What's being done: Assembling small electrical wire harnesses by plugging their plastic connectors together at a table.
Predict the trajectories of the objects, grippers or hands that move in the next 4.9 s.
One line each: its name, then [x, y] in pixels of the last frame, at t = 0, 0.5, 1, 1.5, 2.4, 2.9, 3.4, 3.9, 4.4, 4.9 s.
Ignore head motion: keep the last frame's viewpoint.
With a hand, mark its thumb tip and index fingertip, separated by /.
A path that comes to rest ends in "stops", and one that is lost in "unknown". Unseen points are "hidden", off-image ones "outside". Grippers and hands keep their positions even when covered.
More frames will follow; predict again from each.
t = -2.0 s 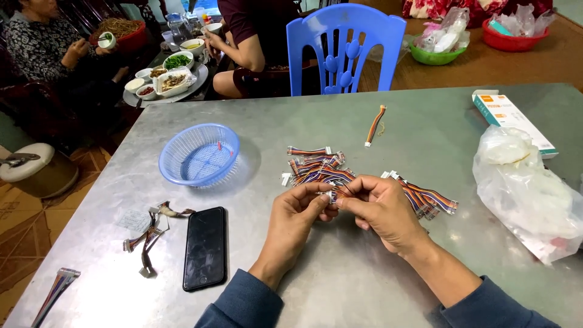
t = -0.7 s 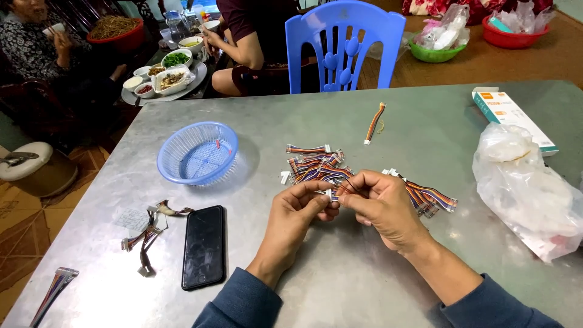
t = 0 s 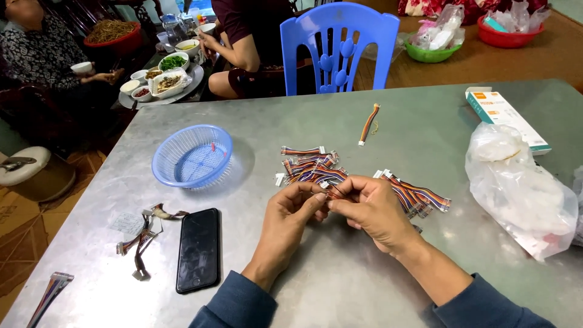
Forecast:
right hand: [322, 205]/[329, 201] [332, 199]/[335, 197] [330, 203]/[334, 199] [325, 204]/[330, 200] [331, 202]/[335, 199] [328, 203]/[334, 199] [330, 201]/[334, 198] [326, 202]/[331, 198] [323, 207]/[329, 203] [336, 202]/[338, 199]

